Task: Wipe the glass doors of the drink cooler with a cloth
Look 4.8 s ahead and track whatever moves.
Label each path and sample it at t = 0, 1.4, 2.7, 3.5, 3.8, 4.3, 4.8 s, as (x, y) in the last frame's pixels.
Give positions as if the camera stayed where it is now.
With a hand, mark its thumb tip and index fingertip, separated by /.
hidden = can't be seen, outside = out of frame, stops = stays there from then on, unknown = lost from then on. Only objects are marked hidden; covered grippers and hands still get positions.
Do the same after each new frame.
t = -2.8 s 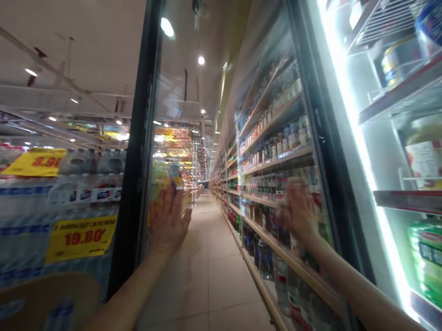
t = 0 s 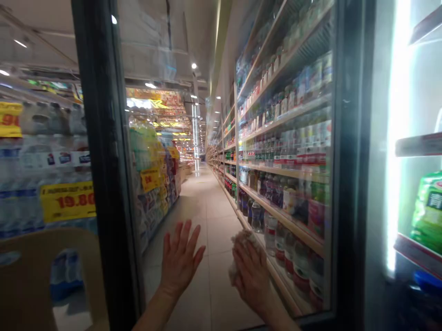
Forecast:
crumpled light cleaning cloth: (243, 246) (278, 212) (227, 219) (236, 187) (246, 164) (178, 174) (144, 119)
left hand: (204, 243)/(199, 226) (203, 243)/(199, 226) (197, 240)/(198, 226) (196, 241)/(199, 224) (206, 226)/(205, 207) (197, 182)/(187, 163) (193, 142)/(186, 119)
right hand: (253, 263)/(248, 244) (269, 233)/(272, 215) (246, 224)/(233, 210) (250, 195)/(242, 176) (241, 186)/(245, 165) (259, 190)/(261, 170) (264, 192)/(265, 174)

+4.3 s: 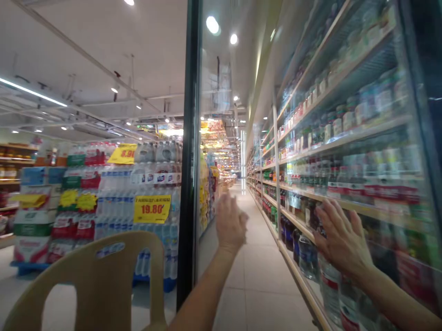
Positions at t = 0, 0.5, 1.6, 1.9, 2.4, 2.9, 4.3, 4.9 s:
crumpled light cleaning cloth: (230, 200) (209, 158) (238, 159) (293, 178) (223, 155) (296, 200) (249, 115) (252, 93)
left hand: (245, 210)/(237, 192) (243, 174)/(239, 156) (263, 182)/(269, 160) (286, 184)/(295, 163) (255, 177)/(259, 154) (281, 199)/(295, 181) (253, 119)/(251, 103) (250, 99)/(251, 78)
right hand: (312, 226)/(314, 205) (319, 229)/(320, 209) (318, 230)/(318, 209) (322, 230)/(315, 210) (323, 231)/(320, 210) (325, 231)/(318, 210) (270, 166)/(266, 147) (275, 81)/(272, 76)

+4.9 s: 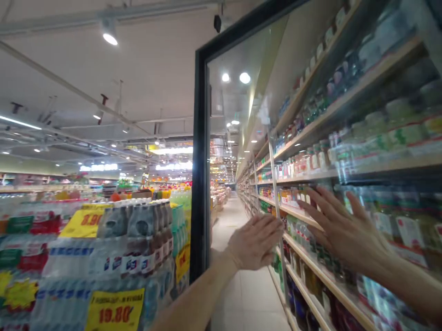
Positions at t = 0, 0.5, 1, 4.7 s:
crumpled light cleaning cloth: (268, 231) (224, 143) (256, 122) hidden
left hand: (262, 230)/(264, 206) (247, 159)/(240, 135) (245, 125)/(240, 101) unknown
right hand: (308, 227)/(297, 205) (306, 204)/(301, 179) (312, 207)/(310, 173) unknown

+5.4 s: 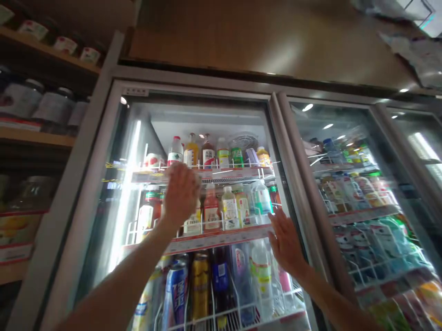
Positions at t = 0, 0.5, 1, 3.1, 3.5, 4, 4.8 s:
crumpled light cleaning cloth: (186, 177) (169, 173) hidden (214, 242) (172, 262) (133, 255) (216, 276)
right hand: (270, 233)/(270, 214) (264, 233)/(269, 214) (265, 233)/(269, 214) (230, 257)/(226, 234) (201, 264)/(190, 243) (133, 296)/(126, 258) (255, 249)/(252, 230)

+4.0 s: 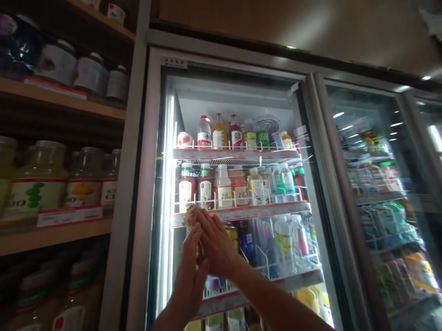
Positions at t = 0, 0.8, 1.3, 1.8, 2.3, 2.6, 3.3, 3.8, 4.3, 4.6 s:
crumpled light cleaning cloth: (194, 219) (261, 237) (193, 175) (243, 219) (296, 222) (318, 207) (295, 225) (322, 203) (313, 191) (313, 202)
left hand: (201, 261)/(198, 234) (250, 246)/(259, 234) (220, 211)/(224, 195) (233, 227)/(241, 214) (294, 236)/(304, 222) (322, 230)/(325, 215) (300, 249)/(302, 228) (257, 240)/(249, 213) (256, 238)/(250, 214) (249, 243)/(247, 221)
right hand: (196, 251)/(188, 221) (290, 219)/(291, 202) (295, 218)/(295, 202) (296, 220)/(296, 204) (325, 233)/(324, 216) (369, 262)/(363, 241) (309, 248)/(307, 227) (306, 213)/(302, 201) (297, 205)/(297, 189) (292, 218)/(291, 202)

